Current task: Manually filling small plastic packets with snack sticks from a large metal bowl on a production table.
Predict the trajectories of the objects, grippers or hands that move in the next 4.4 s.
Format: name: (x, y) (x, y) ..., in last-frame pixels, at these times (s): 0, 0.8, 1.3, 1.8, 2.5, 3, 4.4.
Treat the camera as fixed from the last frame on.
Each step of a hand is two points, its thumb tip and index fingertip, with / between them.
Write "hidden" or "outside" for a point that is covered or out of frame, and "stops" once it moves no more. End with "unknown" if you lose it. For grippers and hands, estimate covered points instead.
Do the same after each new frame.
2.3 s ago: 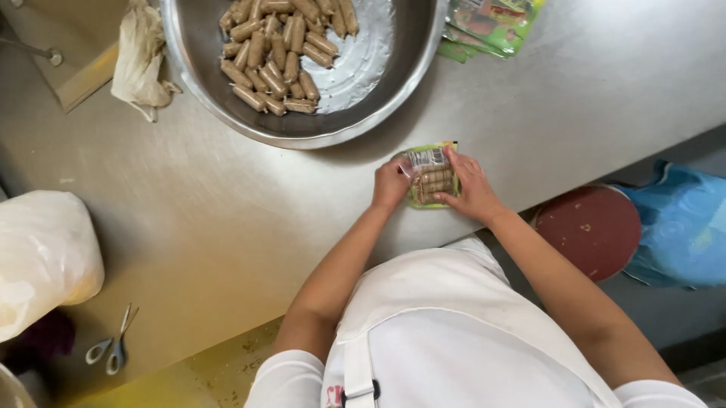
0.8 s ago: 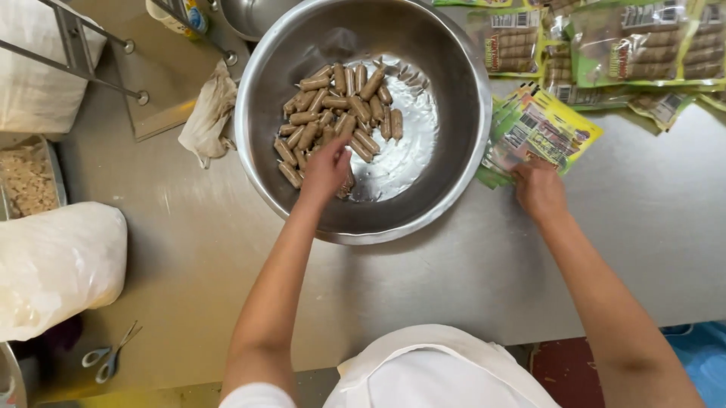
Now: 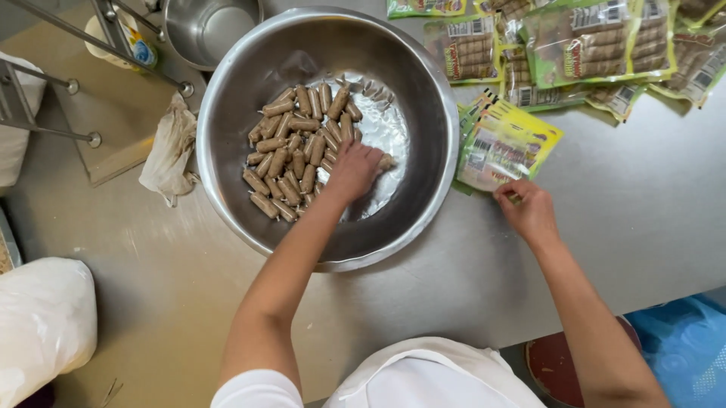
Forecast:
green and yellow plastic packet: (505, 152) (428, 280) (420, 286) (412, 307) (407, 314) (407, 314) (406, 293)
handful of brown snack sticks: (380, 162) (364, 322) (397, 327) (421, 314) (415, 318) (415, 315) hidden
handful of brown snack sticks: hidden hidden hidden hidden hidden (340, 122) (396, 307)
left hand: (379, 173)/(378, 159) (385, 334)/(352, 293) (407, 348)/(418, 329) (405, 320)/(419, 285) (324, 181)/(307, 171) (337, 145)/(359, 122) (407, 317)/(406, 300)
right hand: (498, 199)/(498, 194) (431, 303)/(420, 294) (379, 340)/(375, 338) (361, 377)/(355, 370) (412, 337)/(407, 315) (413, 332)/(407, 311) (413, 314)/(407, 301)

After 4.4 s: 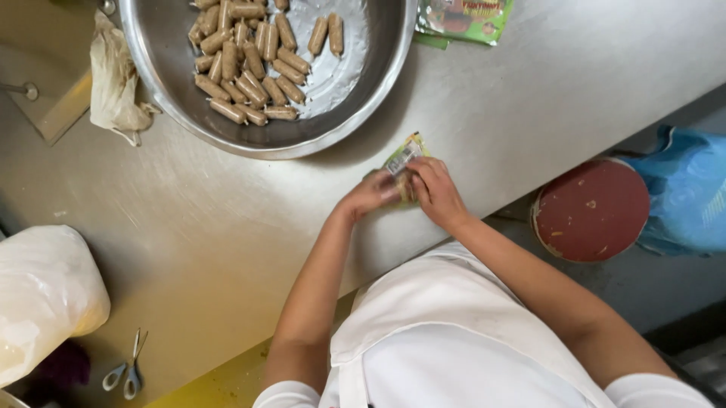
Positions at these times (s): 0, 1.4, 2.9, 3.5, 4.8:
green and yellow plastic packet: (404, 169) (400, 179) outside stops
green and yellow plastic packet: (467, 16) (467, 16) outside (473, 83) (402, 159)
handful of brown snack sticks: hidden hidden (315, 14) outside (411, 152)
left hand: (410, 193)/(407, 181) (377, 187)/(377, 174) (326, 25)/(322, 12) outside (401, 191)/(412, 186)
right hand: (414, 178)/(405, 167) (406, 194)/(417, 150) (470, 25)/(468, 19) (466, 76)/(469, 76) (364, 200)/(357, 195)

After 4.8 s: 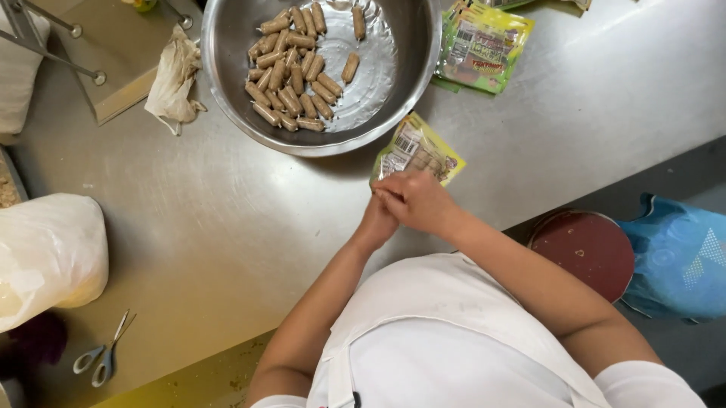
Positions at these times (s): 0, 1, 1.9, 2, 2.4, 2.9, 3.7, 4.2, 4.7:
green and yellow plastic packet: (417, 156) (413, 187) (417, 186) (416, 186) (417, 190) (410, 182) (425, 179) (418, 188) (417, 188)
handful of brown snack sticks: (422, 165) (423, 190) (428, 186) (427, 187) (428, 188) (425, 183) (435, 180) (432, 184) (429, 187)
handful of brown snack sticks: hidden hidden (388, 58) (386, 60) (350, 87) (353, 218) (409, 189) stops
single brown snack stick: hidden hidden hidden hidden hidden (339, 95) (339, 95) (341, 87) (362, 184)
left hand: (409, 199)/(419, 196) (334, 89)/(338, 75) (389, 69)/(397, 62) (387, 64)/(392, 61) (353, 92)/(362, 83) (365, 223)/(352, 212) (412, 182)/(408, 179) (346, 94)/(335, 92) (356, 193)/(361, 180)
right hand: (379, 192)/(373, 189) (423, 208)/(414, 189) (425, 205)/(417, 185) (425, 205)/(418, 185) (427, 206)/(418, 187) (391, 206)/(386, 181) (392, 189)/(379, 172) (422, 195)/(416, 181) (430, 199)/(437, 155)

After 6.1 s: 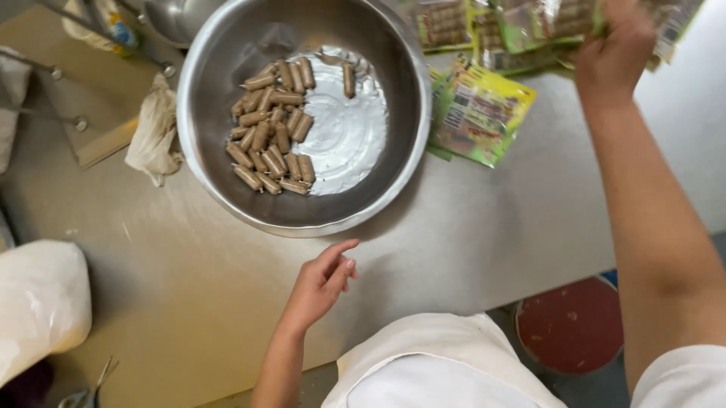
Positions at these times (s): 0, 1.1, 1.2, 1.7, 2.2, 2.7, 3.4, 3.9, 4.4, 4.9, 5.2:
green and yellow plastic packet: (635, 17) outside outside outside hidden hidden hidden hidden hidden hidden hidden
green and yellow plastic packet: (482, 116) (492, 111) (500, 125) (423, 199) (419, 231) (425, 222) (405, 270) (406, 259) (399, 267) stops
handful of brown snack sticks: hidden (354, 75) (360, 81) (346, 221) (328, 257) (383, 261) (405, 285) (410, 268) (406, 273) (407, 267) (408, 267)
handful of brown snack sticks: hidden hidden hidden hidden hidden hidden hidden hidden hidden (303, 72) (318, 84)
left hand: (350, 263)/(358, 245) (362, 83)/(352, 72) (372, 91)/(360, 82) (364, 230)/(353, 204) (346, 265)/(326, 237) (388, 268)/(391, 251) (382, 296)/(385, 281) (397, 266)/(393, 266) (314, 175)/(318, 158) (308, 80)/(312, 78) (321, 91)/(321, 81)
right hand: (607, 39)/(607, 40) (487, 149)/(484, 143) (493, 152)/(491, 139) (413, 223)/(414, 218) (406, 250)/(404, 244) (382, 263)/(380, 263) (360, 314)/(350, 307) (392, 301)/(386, 276) (388, 297)/(383, 273) stops

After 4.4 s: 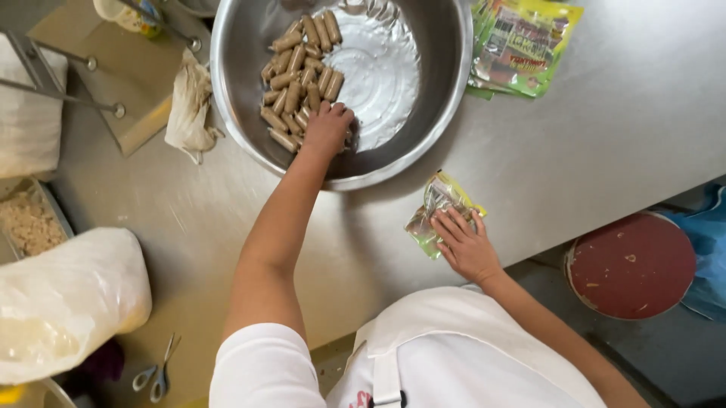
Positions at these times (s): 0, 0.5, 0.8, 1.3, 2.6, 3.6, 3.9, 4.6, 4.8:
green and yellow plastic packet: (444, 214) (442, 206) (445, 202) (440, 207) (424, 212) (441, 206) (444, 193) outside outside
handful of brown snack sticks: hidden (327, 24) (342, 40) (383, 241) hidden hidden hidden hidden hidden
single brown snack stick: hidden hidden hidden (329, 146) (337, 144) (423, 217) hidden hidden hidden
left hand: (346, 136)/(349, 117) (333, 33)/(337, 29) (345, 47)/(344, 37) (382, 240)/(380, 227) (335, 147)/(335, 136) (419, 216)/(422, 205) (421, 214)/(428, 203) (285, 101)/(283, 91) (289, 89)/(287, 77)
right hand: (436, 245)/(429, 220) (438, 242)/(432, 218) (437, 239)/(430, 216) (418, 232)/(415, 206) (439, 222)/(436, 203) (427, 251)/(427, 220) (468, 210)/(455, 198) (524, 6)/outside (492, 93)/(492, 76)

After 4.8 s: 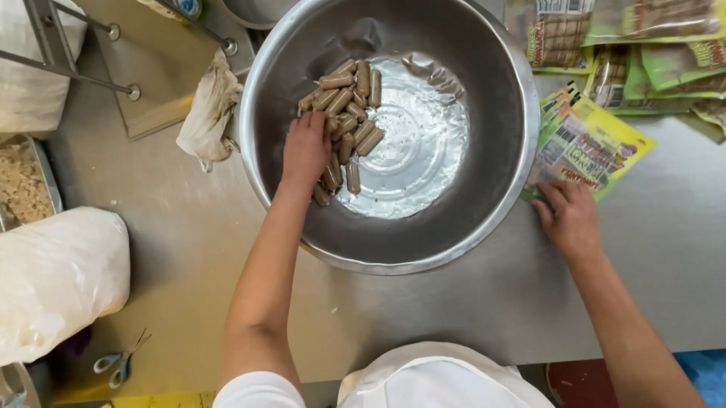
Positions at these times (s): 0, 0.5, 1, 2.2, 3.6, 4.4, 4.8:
green and yellow plastic packet: (590, 150) (576, 174) (482, 273) (480, 309) (428, 299) (420, 311) (420, 303)
green and yellow plastic packet: hidden hidden (492, 265) (487, 290) stops
handful of brown snack sticks: (314, 121) (355, 163) (437, 276) (435, 355) (437, 320) hidden hidden
handful of brown snack sticks: hidden hidden hidden hidden hidden (381, 152) (391, 247)
left hand: (322, 134)/(324, 122) (363, 170)/(352, 148) (454, 291)/(436, 253) (438, 365)/(417, 328) (404, 323)/(406, 321) (371, 157)/(396, 149) (393, 263)/(401, 228)
right hand: (535, 200)/(540, 182) (568, 211)/(569, 200) (473, 306)/(483, 302) (458, 316)/(451, 312) (417, 338)/(415, 314) (425, 337)/(420, 316) (420, 347)/(425, 316)

